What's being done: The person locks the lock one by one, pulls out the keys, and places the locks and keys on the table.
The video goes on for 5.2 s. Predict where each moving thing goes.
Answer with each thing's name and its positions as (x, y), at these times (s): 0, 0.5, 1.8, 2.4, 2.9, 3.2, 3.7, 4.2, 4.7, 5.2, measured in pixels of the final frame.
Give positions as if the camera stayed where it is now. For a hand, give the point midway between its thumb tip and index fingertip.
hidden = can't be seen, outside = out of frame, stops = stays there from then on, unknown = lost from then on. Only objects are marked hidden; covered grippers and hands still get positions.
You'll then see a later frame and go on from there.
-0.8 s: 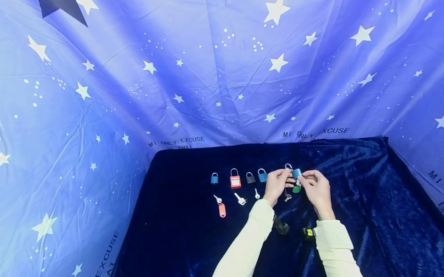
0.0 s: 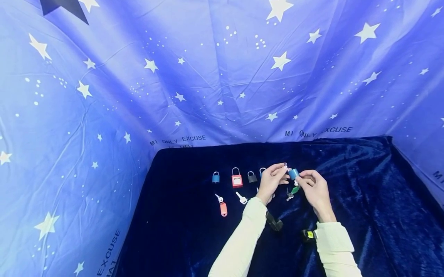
right hand: (304, 177) (303, 178) (298, 182) (300, 181) (298, 180) (297, 179) (295, 176) (298, 177) (299, 178) (302, 184)

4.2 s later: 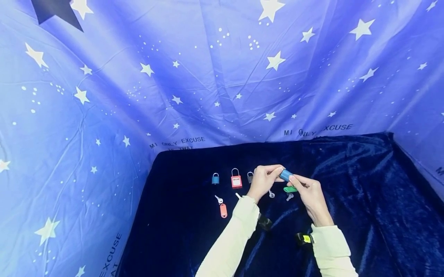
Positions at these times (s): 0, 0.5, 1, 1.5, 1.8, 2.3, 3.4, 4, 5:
blue padlock: (286, 175) (287, 176) (290, 180) (290, 180) (292, 180) (295, 179) (304, 175) (309, 176) (299, 171)
keys with green tag: (290, 190) (291, 191) (296, 196) (303, 195) (306, 197) (310, 198) (312, 195) stops
left hand: (291, 169) (293, 170) (295, 174) (294, 173) (298, 173) (300, 172) (308, 177) (313, 178) (304, 172)
right hand: (297, 176) (298, 178) (301, 183) (303, 187) (306, 187) (307, 187) (318, 186) (322, 188) (321, 190)

